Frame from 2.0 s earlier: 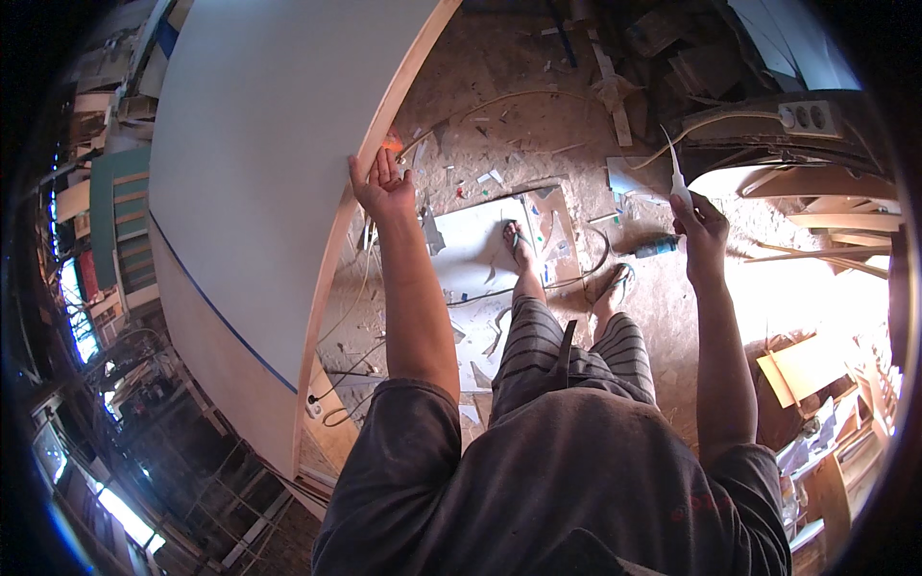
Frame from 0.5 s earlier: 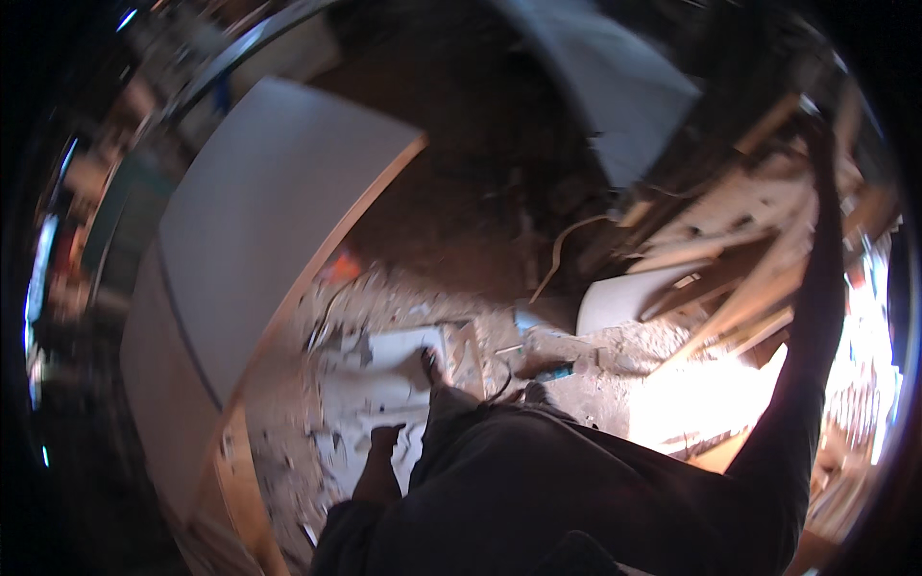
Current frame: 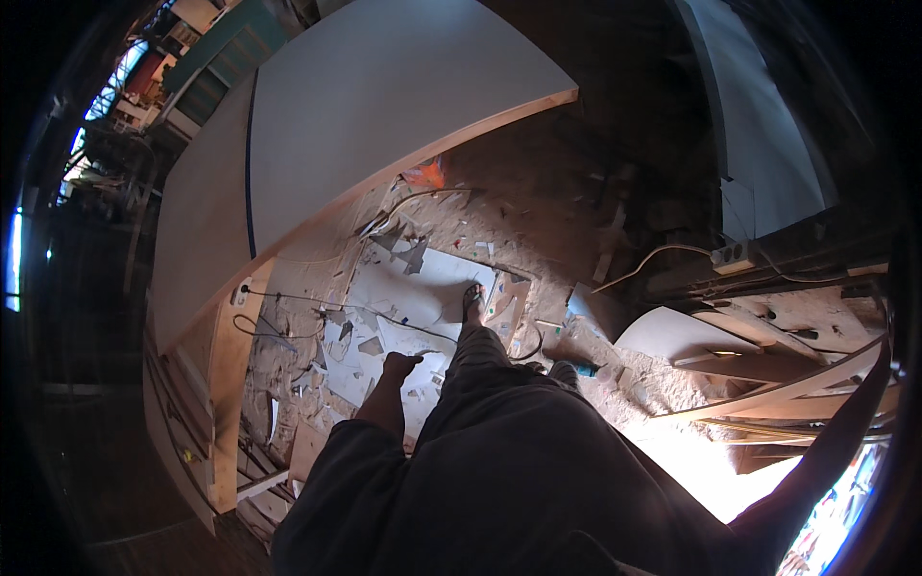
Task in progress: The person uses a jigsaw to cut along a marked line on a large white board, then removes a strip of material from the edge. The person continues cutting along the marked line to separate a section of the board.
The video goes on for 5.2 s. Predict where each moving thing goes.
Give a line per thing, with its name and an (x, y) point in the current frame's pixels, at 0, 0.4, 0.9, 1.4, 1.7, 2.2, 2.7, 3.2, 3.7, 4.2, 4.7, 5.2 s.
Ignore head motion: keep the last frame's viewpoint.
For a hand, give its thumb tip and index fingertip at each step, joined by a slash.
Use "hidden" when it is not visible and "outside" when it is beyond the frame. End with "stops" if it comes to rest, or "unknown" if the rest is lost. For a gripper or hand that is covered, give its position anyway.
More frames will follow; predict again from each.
teal corded angle grinder: (579, 369) (579, 369) (579, 369) (579, 369) (583, 366) (549, 309) (422, 251) (324, 203) (351, 173) (320, 210) (372, 227) (463, 157)
left hand: (420, 359)/(407, 368) (412, 379)/(404, 384) (423, 375)/(402, 381) (420, 389)/(398, 367) (426, 390)/(403, 372) (467, 361)/(454, 350) (426, 324)/(426, 295) (345, 291)/(367, 275) (368, 257)/(387, 240) (322, 281)/(340, 271) (293, 163)/(286, 152) (293, 168)/(282, 155)

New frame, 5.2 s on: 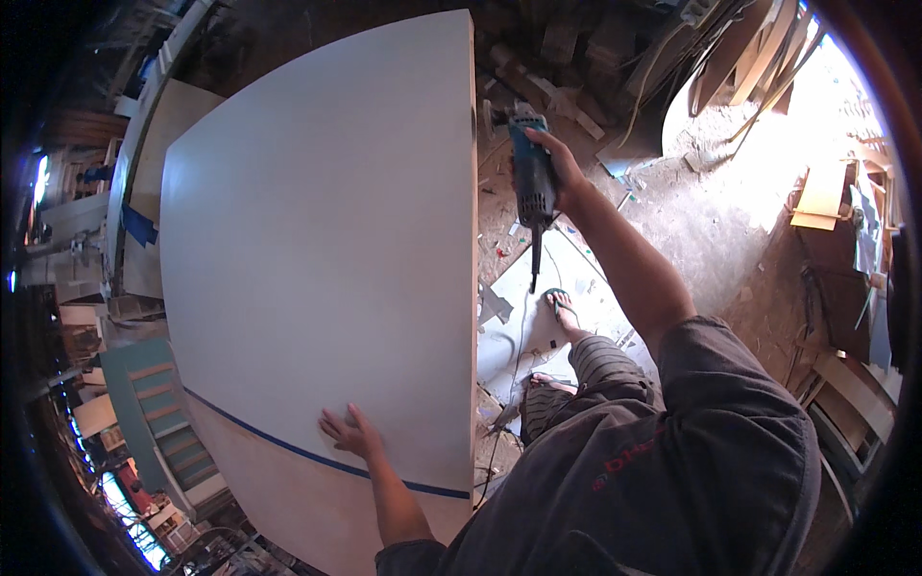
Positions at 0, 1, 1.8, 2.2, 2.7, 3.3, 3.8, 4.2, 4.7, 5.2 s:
teal corded angle grinder: (530, 161) (520, 250) (521, 405) (546, 266) (526, 129) (534, 172) (538, 264) (540, 157) (532, 210) (523, 324)
left hand: (351, 404)/(322, 410) (355, 401)/(324, 405) (361, 395)/(325, 396) (481, 420)/(424, 398) (478, 430)/(432, 408) (485, 434)/(446, 415) (482, 434)/(445, 412) (483, 432)/(443, 417) (482, 437)/(447, 416) (466, 454)/(436, 429)
right hand: (529, 132)/(515, 155) (517, 220)/(503, 241) (520, 384)/(505, 397) (549, 238)/(529, 258) (520, 98)/(504, 118) (524, 139)/(508, 156) (531, 221)/(514, 244) (532, 123)/(514, 141) (525, 175)/(507, 195) (519, 295)/(502, 314)

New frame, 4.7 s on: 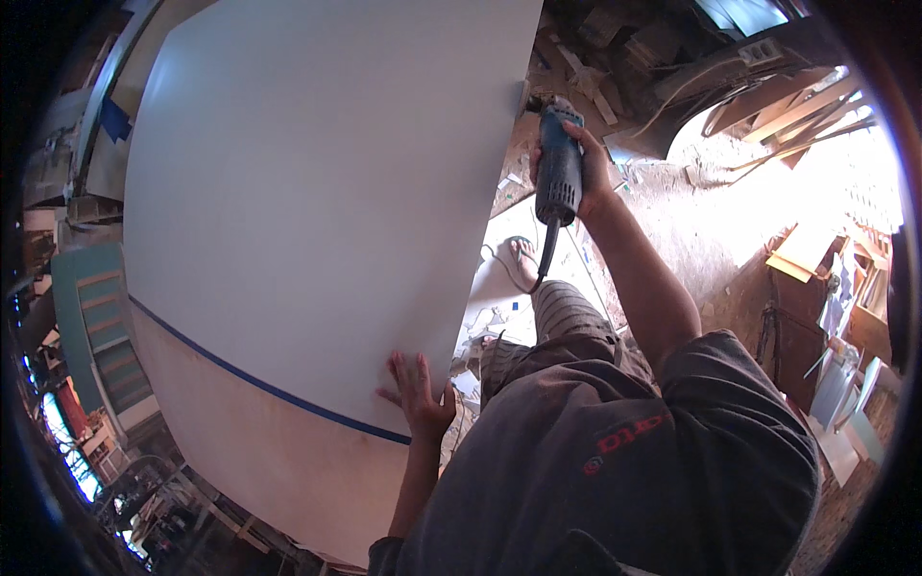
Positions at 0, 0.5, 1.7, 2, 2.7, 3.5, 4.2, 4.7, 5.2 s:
teal corded angle grinder: (559, 161) (524, 276) (534, 212) (515, 256) (472, 400) (553, 173) (557, 208) (531, 296) (500, 375)
left hand: (448, 384)/(416, 356) (429, 401)/(403, 369) (342, 435)/(317, 430) (339, 433)/(315, 429) (340, 423)/(315, 420) (345, 437)/(320, 433) (350, 438)/(324, 434) (351, 434)/(325, 429) (350, 427)/(321, 423)
right hand: (566, 125)/(540, 139) (534, 238)/(508, 254) (543, 182)/(516, 197) (523, 224)/(500, 240) (478, 377)/(458, 388) (562, 142)/(533, 149) (567, 175)/(538, 187) (540, 261)/(512, 272) (507, 352)/(484, 353)

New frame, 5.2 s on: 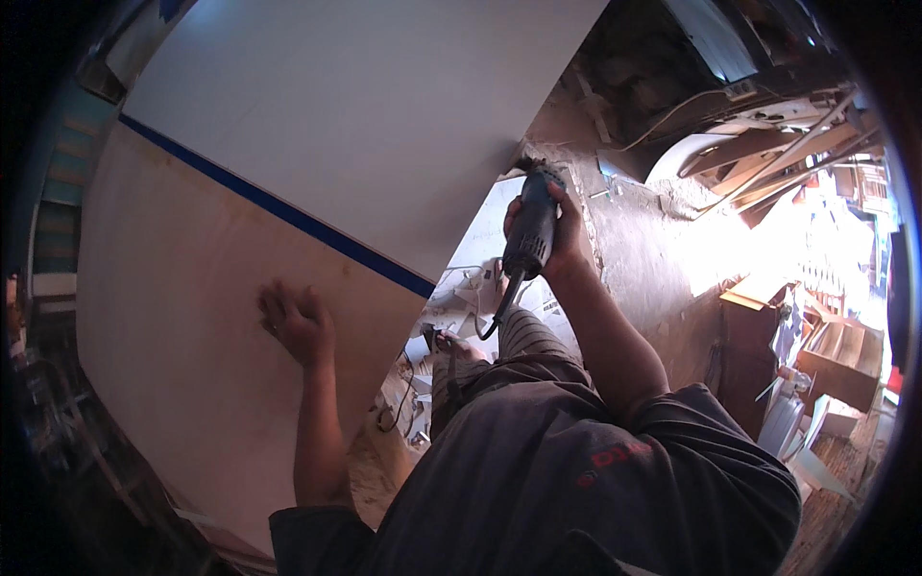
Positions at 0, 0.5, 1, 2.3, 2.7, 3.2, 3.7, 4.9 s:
teal corded angle grinder: (534, 220) (487, 298) (539, 276) (588, 77) (592, 88) (569, 132) (527, 216) (517, 220)
left hand: (312, 292)/(275, 280) (309, 285)/(275, 275) (310, 280)/(270, 271) (439, 243)/(400, 190) (275, 295)/(238, 298) (278, 299)/(241, 296) (295, 283)/(254, 283) (284, 317)/(253, 302)
right hand: (553, 185)/(522, 195) (505, 262)/(474, 280) (555, 245)/(523, 260) (602, 56)/(580, 60) (605, 64)/(581, 71) (586, 110)/(560, 121) (547, 185)/(519, 199) (533, 190)/(508, 199)

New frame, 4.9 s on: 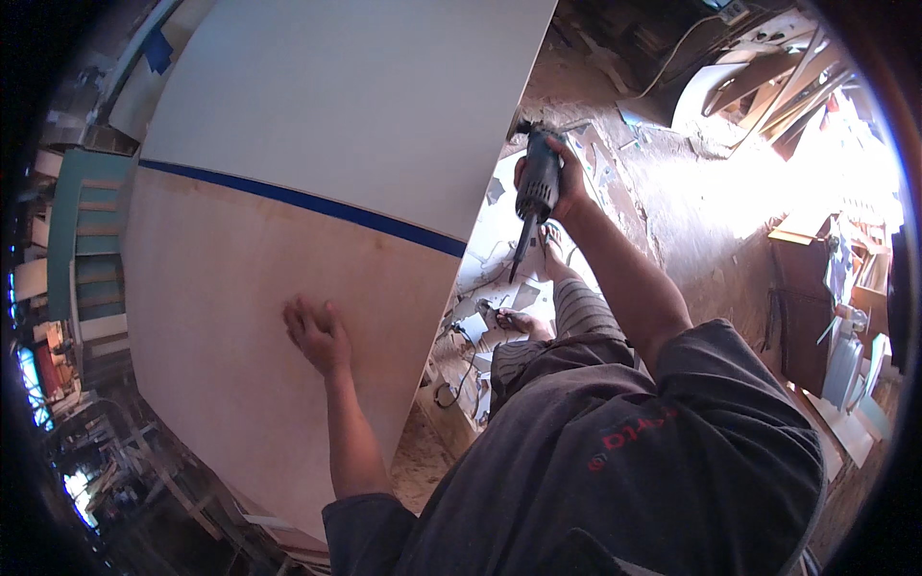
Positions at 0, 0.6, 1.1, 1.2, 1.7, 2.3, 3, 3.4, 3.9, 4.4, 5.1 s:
teal corded angle grinder: (540, 171) (531, 248) (581, 120) (577, 113) (569, 103) (546, 181) (502, 286) (484, 327) (519, 293) (569, 122) (562, 142)
right hand: (548, 139)/(527, 153) (539, 210)/(514, 229) (596, 94)/(569, 101) (592, 85)/(567, 97) (577, 73)/(553, 89) (557, 140)/(530, 157) (514, 248)/(485, 268) (495, 290)/(465, 312) (527, 256)/(499, 279) (576, 90)/(551, 105) (568, 103)/(544, 120)

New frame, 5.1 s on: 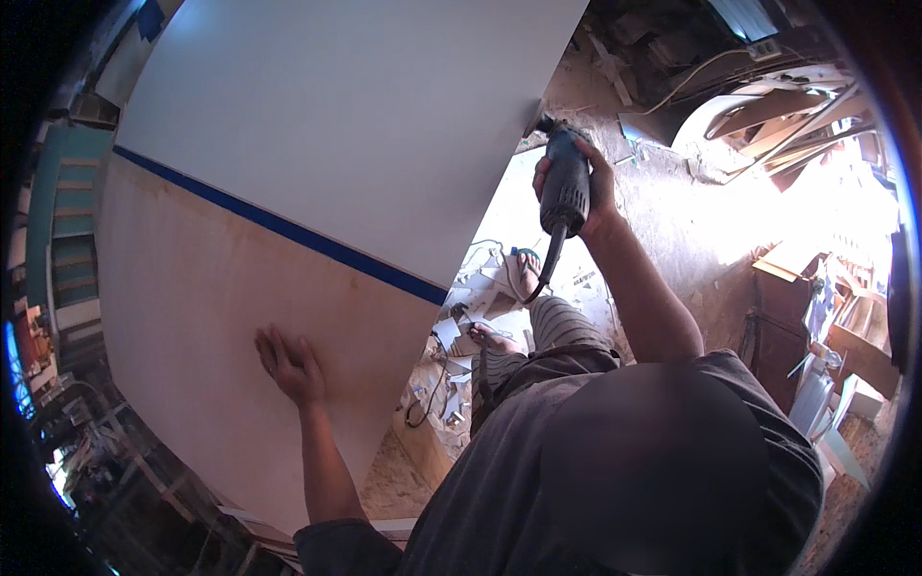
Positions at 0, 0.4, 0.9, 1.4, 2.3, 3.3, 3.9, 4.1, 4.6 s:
teal corded angle grinder: (565, 181) (536, 243) (493, 326) (463, 380) (533, 236) (471, 373) (509, 265) (484, 315) (470, 388)
left hand: (302, 340)/(271, 327) (304, 333)/(273, 321) (305, 326)/(272, 314) (302, 321)/(271, 309) stops
right hand: (579, 140)/(548, 154) (552, 204)/(520, 218) (508, 289)/(476, 303) (475, 346)/(443, 362) (551, 201)/(517, 214) (481, 337)/(454, 352) (527, 228)/(491, 243) (499, 278)/(467, 294) (471, 352)/(448, 377)

